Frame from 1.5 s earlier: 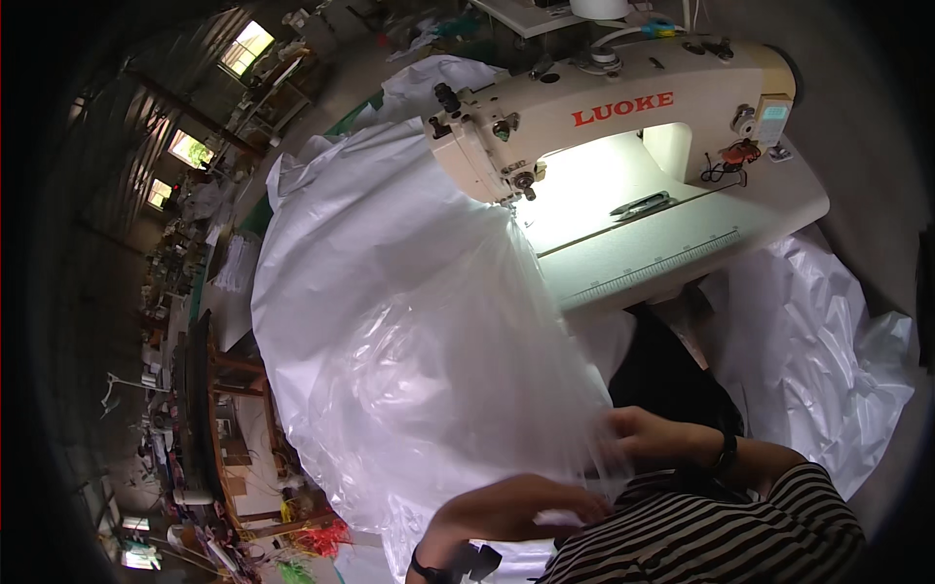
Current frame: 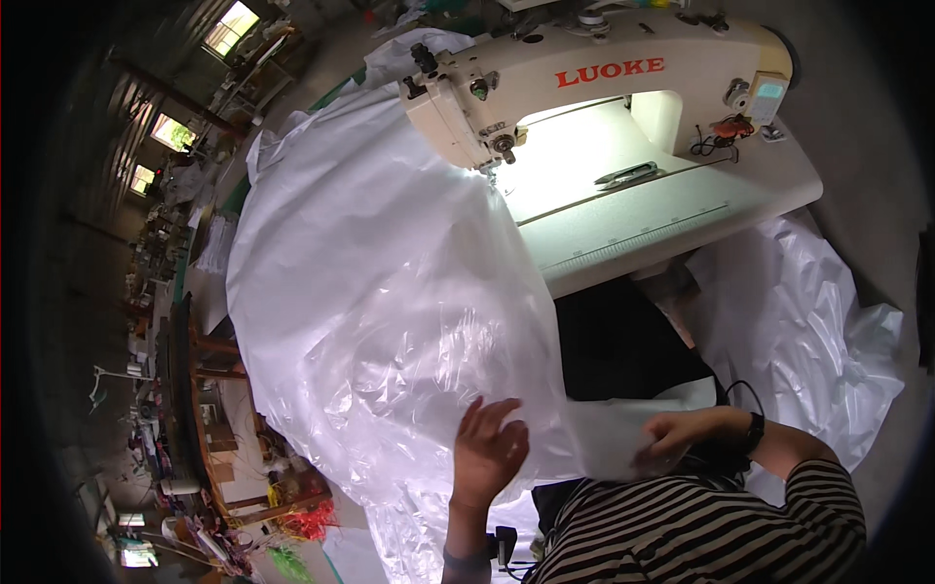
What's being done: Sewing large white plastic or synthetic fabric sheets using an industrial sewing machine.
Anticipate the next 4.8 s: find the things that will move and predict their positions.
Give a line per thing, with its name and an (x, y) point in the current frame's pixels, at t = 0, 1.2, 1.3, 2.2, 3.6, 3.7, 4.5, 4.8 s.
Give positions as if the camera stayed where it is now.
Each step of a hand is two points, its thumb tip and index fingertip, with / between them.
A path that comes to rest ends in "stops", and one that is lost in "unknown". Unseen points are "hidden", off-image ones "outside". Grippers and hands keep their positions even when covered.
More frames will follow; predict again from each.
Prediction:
large white plastic sheet with clear film layer: (402, 321) (426, 304) (425, 303) (407, 285) (395, 303) (396, 300) (415, 298) (413, 300)
left hand: (518, 431)/(519, 426) (471, 412)/(426, 399) (479, 413)/(444, 406) (365, 383)/(363, 379) (362, 369)/(372, 377) (369, 370)/(378, 377) (476, 457)/(479, 458) (499, 414)/(500, 408)
right hand: (641, 462)/(631, 463) (619, 347)/(613, 302) (619, 351)/(610, 304) (529, 280)/(523, 244) (477, 372)/(468, 377) (473, 360)/(463, 369) (601, 333)/(614, 288) (622, 354)/(613, 315)

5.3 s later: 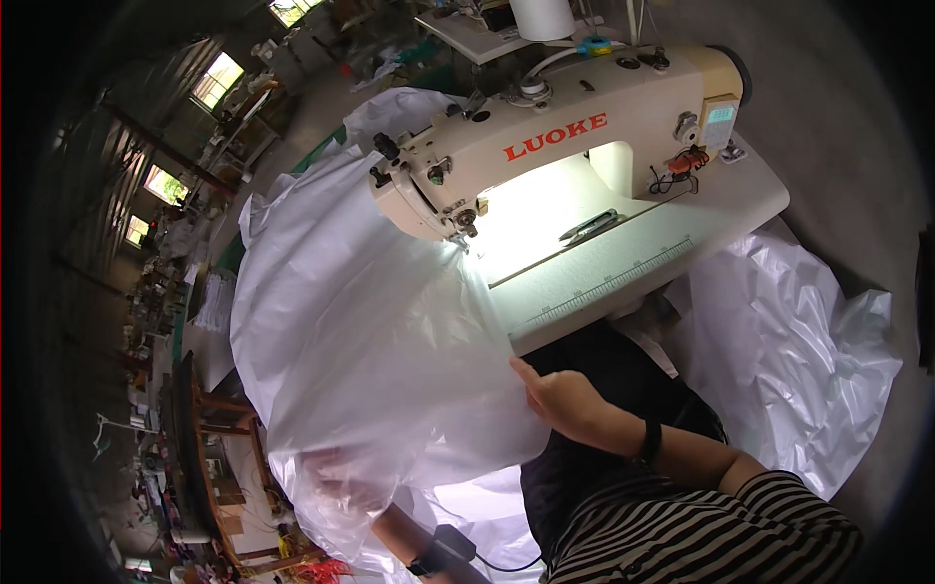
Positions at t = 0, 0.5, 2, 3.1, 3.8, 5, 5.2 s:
large white plastic sheet with clear film layer: (387, 343) (372, 341) (392, 345) (354, 334) (352, 325) (354, 317) (355, 317)
left hand: (330, 448)/(326, 439) (375, 438)/(362, 423) (600, 430)/(606, 421) (349, 351)/(352, 349) (485, 310)/(480, 294) (471, 284)/(468, 282) (474, 281)/(469, 284)
right hand: (532, 395)/(521, 359) (508, 328)/(495, 291) (558, 355)/(548, 321) (488, 295)/(491, 284) (500, 293)/(492, 285) (486, 276)/(491, 276) (487, 272)/(489, 270)

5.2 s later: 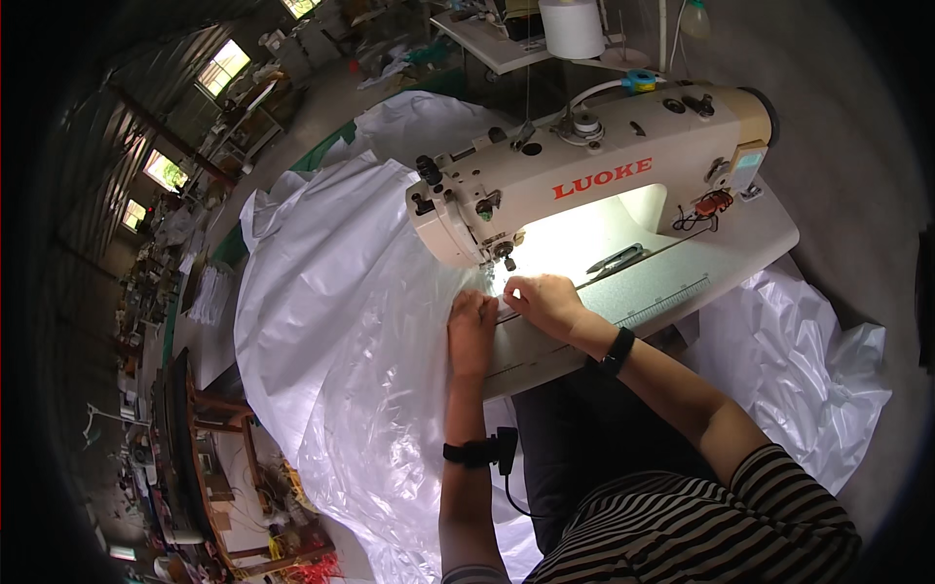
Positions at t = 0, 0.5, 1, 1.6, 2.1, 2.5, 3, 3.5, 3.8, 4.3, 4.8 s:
large white plastic sheet with clear film layer: (373, 336) (372, 330) (369, 328) (366, 340) (369, 351) (368, 365) (385, 375) (388, 366) (411, 413) (416, 419) (419, 423)
left hand: (495, 305)/(490, 307) (490, 303)/(490, 299) (475, 289)/(481, 280) (475, 292)/(483, 273) (370, 387)/(350, 369) (365, 423)/(358, 428) (351, 481)/(344, 480) (419, 322)/(387, 298) (364, 389)/(334, 370) (581, 452)/(575, 454) (554, 421)/(555, 410)
right hand: (510, 297)/(510, 293) (521, 307)/(519, 304) (515, 289)/(506, 284) (515, 285)/(507, 279) (516, 410)/(506, 411) (488, 463)/(482, 462) (568, 455)/(554, 446) (573, 471)/(571, 462) (591, 466)/(585, 460) (596, 448)/(587, 433) (581, 427)/(577, 391)

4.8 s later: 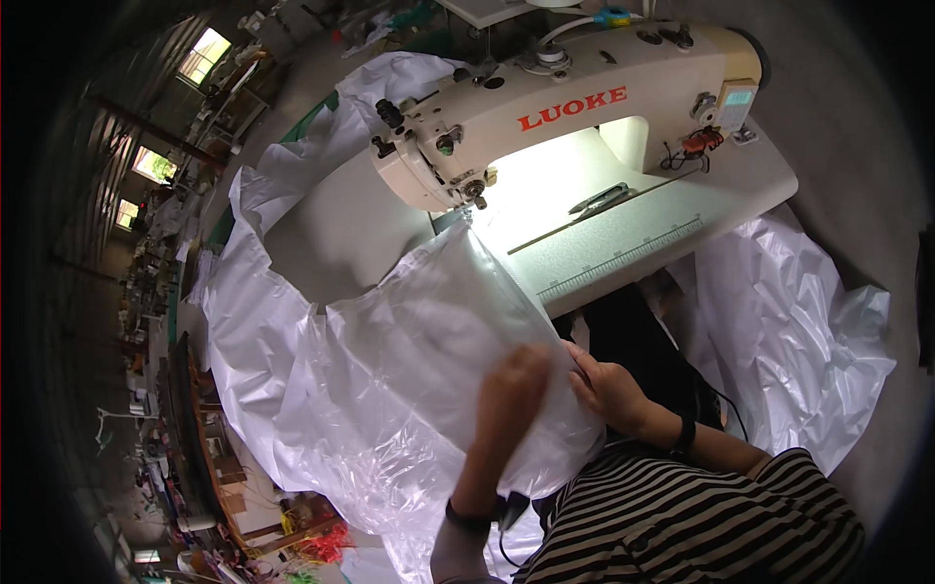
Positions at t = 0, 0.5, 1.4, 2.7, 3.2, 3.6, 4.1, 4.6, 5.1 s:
large white plastic sheet with clear film layer: (402, 377) (393, 366) (368, 332) (399, 353) (399, 352) (401, 349) (392, 340) (368, 322) (377, 331)
left hand: (541, 371)/(542, 359) (534, 365)/(534, 340) (411, 257)/(391, 233) (555, 419)/(548, 408) (558, 408)/(550, 403) (597, 417)/(595, 412) (436, 348)/(410, 322) (395, 284)/(375, 263) (381, 354)/(362, 332)
right hand: (570, 378)/(565, 339) (584, 381)/(563, 348) (496, 291)/(489, 258) (600, 411)/(595, 406) (586, 387)/(583, 379) (577, 373)/(571, 344) (580, 382)/(556, 343) (505, 303)/(504, 282) (543, 368)/(533, 340)

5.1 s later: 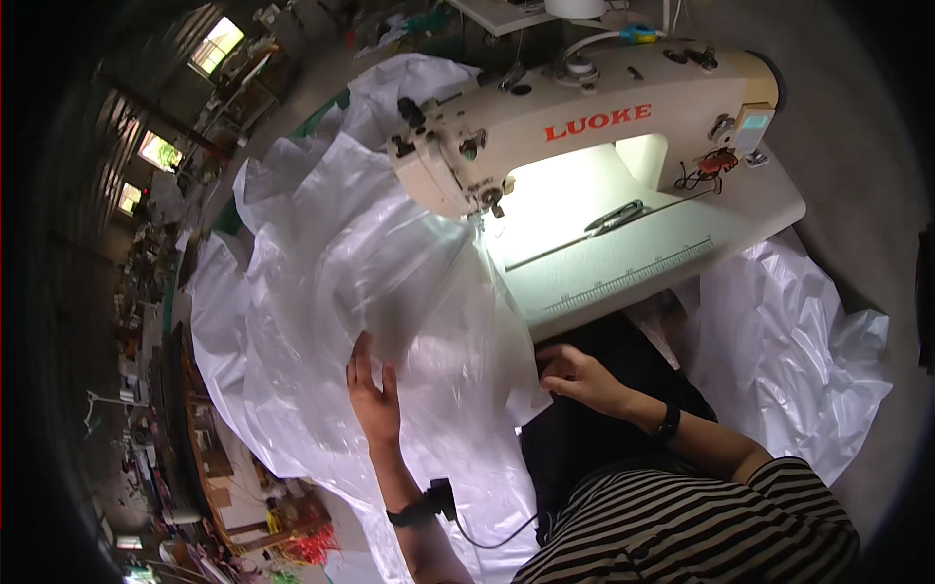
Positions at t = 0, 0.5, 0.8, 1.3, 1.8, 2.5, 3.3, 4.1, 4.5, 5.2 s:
large white plastic sheet with clear film layer: (380, 336) (391, 351) (396, 362) (400, 367) (401, 375) (418, 368) (409, 348) (406, 357) (405, 352) (401, 348)
left hand: (382, 359)/(364, 336) (459, 499)/(463, 478) (514, 434)/(499, 419) (474, 473)/(442, 467) (417, 437)/(404, 418) (626, 476)/(615, 476) (466, 467)/(447, 459) (413, 515)/(381, 519) (404, 523)/(407, 519) (341, 451)/(350, 453)
right hand: (546, 382)/(538, 353) (581, 445)/(567, 435) (612, 435)/(595, 427) (612, 449)/(602, 433) (613, 448)/(608, 433) (599, 409)/(592, 373) (608, 403)/(601, 366) (574, 383)/(572, 341) (570, 380)/(575, 328) (538, 343)/(524, 307)

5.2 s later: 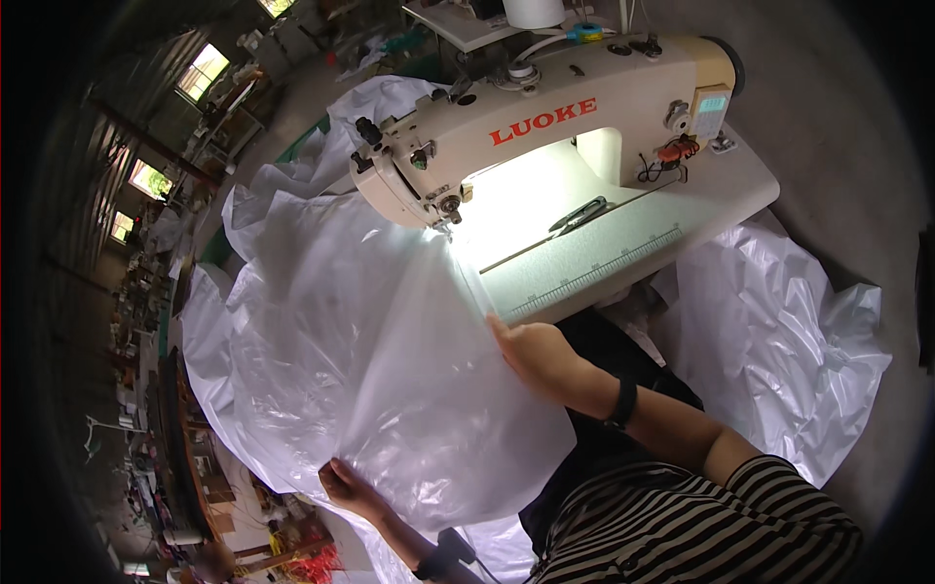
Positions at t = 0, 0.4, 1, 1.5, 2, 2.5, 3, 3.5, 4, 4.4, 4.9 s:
large white plastic sheet with clear film layer: (380, 358) (347, 349) (362, 359) (356, 362) (358, 362) (369, 358) (362, 357) (349, 349) (334, 348) stops
left hand: (329, 461)/(338, 464) (326, 384)/(328, 389) (352, 402)/(347, 395) (378, 385)/(349, 369) (465, 416)/(470, 408) (582, 469)/(587, 453) (349, 479)/(353, 465) (321, 418)/(323, 408) (384, 460)/(385, 437) (388, 349)/(357, 318) (476, 333)/(466, 307)
right hand: (512, 346)/(495, 310) (497, 321)/(489, 286) (545, 394)/(539, 376) (548, 398)/(541, 383) (551, 398)/(544, 383) (545, 377)/(541, 335) (536, 376)/(514, 336) (486, 295)/(471, 267) (492, 291)/(484, 277) (485, 289)/(475, 268) (486, 287)/(477, 271)

